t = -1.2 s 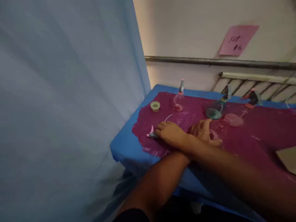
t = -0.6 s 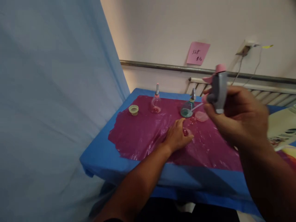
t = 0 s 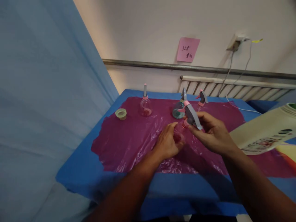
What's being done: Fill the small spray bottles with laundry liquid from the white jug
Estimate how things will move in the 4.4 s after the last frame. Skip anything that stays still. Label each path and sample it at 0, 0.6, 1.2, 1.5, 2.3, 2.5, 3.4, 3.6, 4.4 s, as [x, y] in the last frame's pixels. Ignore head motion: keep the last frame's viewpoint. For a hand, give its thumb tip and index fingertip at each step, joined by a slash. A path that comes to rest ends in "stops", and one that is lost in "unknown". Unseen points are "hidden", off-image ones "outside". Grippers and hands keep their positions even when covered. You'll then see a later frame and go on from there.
left hand: [183, 141]/[178, 123] [184, 144]/[179, 122] [186, 146]/[182, 122] [186, 148]/[182, 121] [184, 148]/[186, 123] [185, 148]/[186, 123] [184, 147]/[186, 123] [183, 147]/[185, 123] [184, 146]/[180, 120]
right hand: [188, 127]/[187, 118] [190, 122]/[185, 117] [192, 123]/[187, 118] [190, 124]/[188, 118] [194, 123]/[192, 110] [190, 124]/[192, 111] [188, 126]/[196, 108] [193, 125]/[196, 108] [188, 127]/[194, 108]

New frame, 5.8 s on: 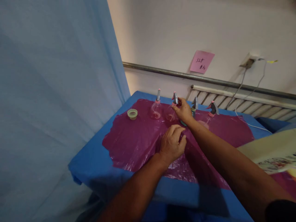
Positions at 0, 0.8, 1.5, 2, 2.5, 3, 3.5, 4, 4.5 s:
clear teal bottle: [187, 118] [187, 118] [187, 118] [187, 118] [187, 117] [187, 135] [186, 141] stops
pale green and grey spray head: [195, 104] [195, 104] [195, 104] [195, 104] [195, 103] [199, 116] [200, 127] [197, 128] [197, 129]
left hand: [183, 136]/[186, 131] [183, 135]/[185, 129] [182, 135]/[185, 128] [184, 136]/[186, 129] [183, 136]/[186, 129] [192, 144]/[186, 124] [195, 149]/[194, 134] [193, 149]/[192, 132] [194, 149]/[193, 134]

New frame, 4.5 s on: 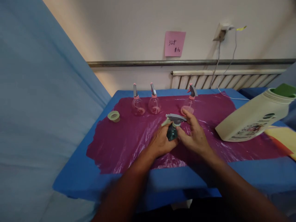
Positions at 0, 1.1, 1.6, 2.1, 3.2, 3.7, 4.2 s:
pale green and grey spray head: [175, 119] [181, 111] [137, 135] [100, 155] [128, 153] stops
white laundry liquid jug: [253, 117] [253, 117] [253, 117] [253, 117] [253, 117] [265, 115] [266, 107]
left hand: [179, 138]/[176, 124] [180, 140]/[176, 122] [183, 142]/[180, 124] [184, 147]/[177, 122] [176, 138]/[171, 120] stops
right hand: [177, 127]/[181, 110] [182, 121]/[185, 107] unknown

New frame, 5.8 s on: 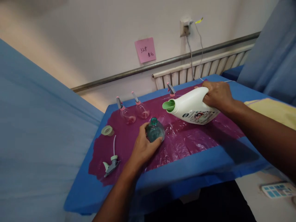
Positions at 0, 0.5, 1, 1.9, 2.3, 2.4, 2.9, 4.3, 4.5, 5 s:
clear teal bottle: [155, 131] [146, 125] [146, 125] [146, 125] [146, 125] stops
white laundry liquid jug: [193, 107] [190, 108] [190, 110] [188, 111] [187, 112] [187, 112] [186, 114] stops
left hand: [160, 138]/[150, 124] [148, 134]/[142, 115] [147, 133]/[142, 116] [145, 134]/[147, 116] [143, 135]/[147, 117] stops
right hand: [195, 88]/[202, 91] [192, 92]/[198, 93] [190, 93]/[196, 94] [186, 95]/[193, 94] [186, 99]/[188, 97] [186, 99]/[188, 97] [185, 100]/[187, 98] [185, 100]/[185, 98] stops

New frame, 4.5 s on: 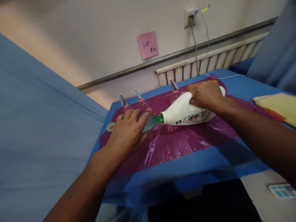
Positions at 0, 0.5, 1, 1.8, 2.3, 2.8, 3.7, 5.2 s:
clear teal bottle: [148, 123] [148, 124] [149, 122] [150, 121] [152, 119] [154, 117] [150, 115] [169, 124]
white laundry liquid jug: [188, 110] [188, 111] [188, 111] [189, 111] [189, 110] [189, 109] [195, 105] [213, 100]
left hand: [145, 131]/[149, 115] [144, 132]/[149, 115] [144, 131]/[151, 114] [144, 129]/[150, 114] [147, 126]/[153, 113] [147, 124]/[154, 114] [148, 124]/[153, 107] [173, 132]/[166, 118]
right hand: [188, 96]/[188, 94] [187, 97]/[187, 94] [187, 96]/[187, 94] [187, 96]/[186, 94] [188, 95]/[189, 94] [190, 95]/[189, 94] [197, 90]/[201, 88] [174, 149]/[164, 147]

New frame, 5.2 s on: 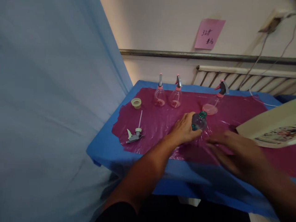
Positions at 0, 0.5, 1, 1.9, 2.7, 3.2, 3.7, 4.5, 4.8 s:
clear teal bottle: [199, 122] [200, 122] [201, 115] [197, 120] stops
pale green and grey spray head: [135, 136] [132, 137] [180, 100] [204, 100] [205, 104] stops
left hand: [201, 131]/[197, 115] [201, 133]/[197, 115] [199, 129]/[196, 115] [198, 129]/[196, 113] [198, 128]/[196, 113] [198, 129]/[199, 106] stops
right hand: [211, 148]/[201, 142] [138, 135]/[137, 135] [178, 115]/[173, 104] [202, 110]/[202, 106] [202, 114]/[202, 108] [197, 112]/[205, 109] [202, 114]/[207, 103] [199, 113]/[208, 101] [201, 114]/[208, 101]

